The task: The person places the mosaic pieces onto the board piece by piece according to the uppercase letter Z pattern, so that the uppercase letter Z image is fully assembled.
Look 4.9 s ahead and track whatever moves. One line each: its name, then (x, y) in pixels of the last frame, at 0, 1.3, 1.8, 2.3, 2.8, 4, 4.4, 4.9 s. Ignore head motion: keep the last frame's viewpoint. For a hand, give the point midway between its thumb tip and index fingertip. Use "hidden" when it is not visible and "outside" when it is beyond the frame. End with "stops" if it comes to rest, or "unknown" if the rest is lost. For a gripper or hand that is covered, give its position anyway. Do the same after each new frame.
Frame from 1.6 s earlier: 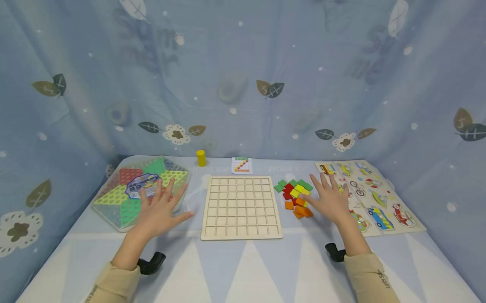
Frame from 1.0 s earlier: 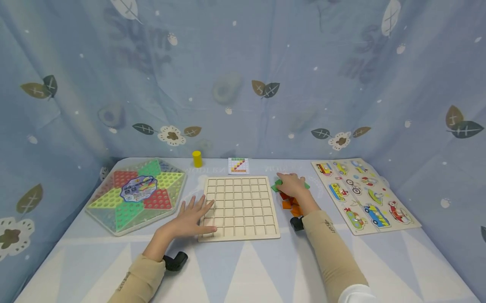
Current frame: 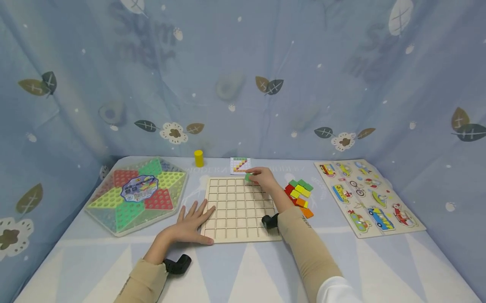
green square tile: (248, 177) (223, 183) stops
green square tile: (279, 189) (279, 189) (278, 189) (273, 181) (237, 179) (231, 183) stops
green square tile: (293, 183) (293, 183) (293, 183) (293, 183) (293, 183) hidden (292, 183) (283, 179)
right hand: (245, 174) (232, 174) (271, 186) (267, 180) (235, 177) (263, 173) (288, 182) (278, 175)

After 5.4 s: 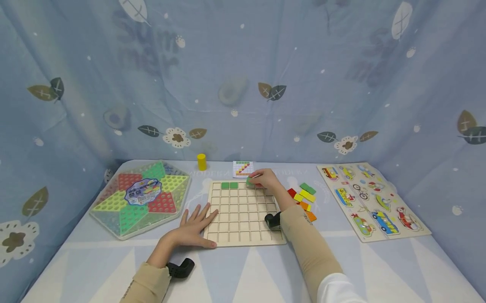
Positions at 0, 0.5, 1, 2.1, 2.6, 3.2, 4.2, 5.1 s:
green square tile: (305, 186) (305, 186) (305, 186) (291, 178) (255, 183) (250, 185) stops
right hand: (247, 179) (239, 184) (252, 177) (290, 176) (254, 180) (248, 184) (295, 183) (296, 183)

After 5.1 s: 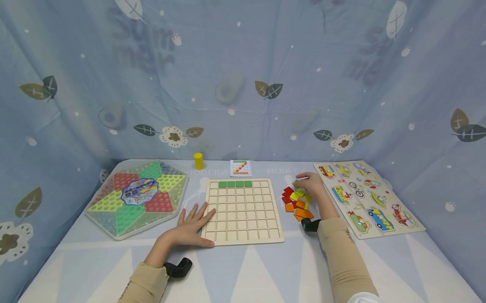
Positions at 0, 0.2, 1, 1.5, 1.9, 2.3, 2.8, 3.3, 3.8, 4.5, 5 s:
green square tile: (299, 187) (286, 183) (256, 184) stops
red quarter-circle tile: (288, 190) (288, 190) (288, 190) (288, 190) (288, 190) (287, 189) (276, 187) (259, 190) stops
right hand: (294, 181) (284, 180) (254, 181) (258, 179) (278, 180) (283, 188) (273, 181) (256, 185) (254, 186) (287, 181) (296, 189)

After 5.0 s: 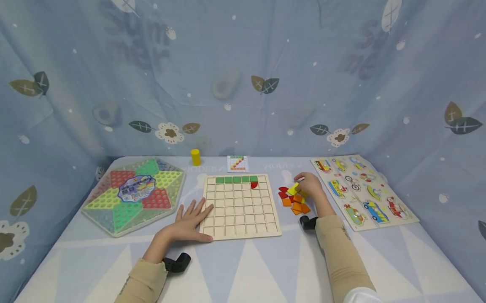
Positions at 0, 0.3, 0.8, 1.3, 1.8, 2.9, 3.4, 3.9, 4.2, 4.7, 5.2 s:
yellow square tile: (295, 186) (290, 180) (255, 179) (246, 184) stops
red quarter-circle tile: (283, 189) (283, 189) (283, 189) (283, 189) (283, 189) (284, 190) (275, 184) (248, 192) stops
right hand: (293, 184) (286, 177) (254, 178) (244, 183) (245, 182) (280, 191) (269, 180) (246, 189) (244, 191) (256, 185) (286, 190)

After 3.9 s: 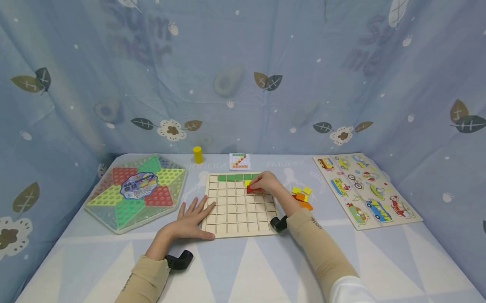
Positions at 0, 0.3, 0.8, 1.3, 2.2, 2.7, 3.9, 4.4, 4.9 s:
yellow square tile: (296, 190) (296, 190) (296, 190) (294, 190) (267, 183) (241, 190) stops
red quarter-circle tile: (285, 193) (285, 193) (285, 193) (285, 193) (285, 193) (285, 193) (285, 193) (283, 191) (254, 193)
right hand: (248, 187) (247, 189) (259, 183) (288, 188) (264, 181) (238, 188) (272, 183) (276, 192) (252, 192)

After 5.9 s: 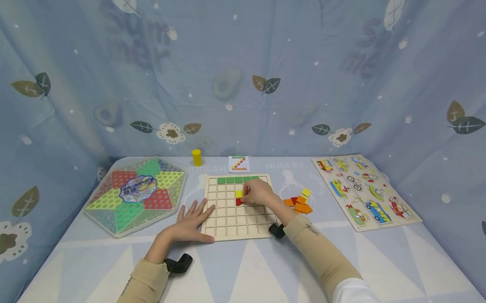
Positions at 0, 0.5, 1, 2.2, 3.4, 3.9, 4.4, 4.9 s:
yellow square tile: (306, 193) (306, 192) (306, 191) (237, 195) (231, 202) stops
red quarter-circle tile: (294, 199) (294, 199) (294, 199) (294, 199) hidden (294, 199) (286, 190) (249, 198)
right hand: (241, 199) (275, 189) (299, 190) (234, 193) (256, 191) (290, 201) (281, 190) (245, 197)

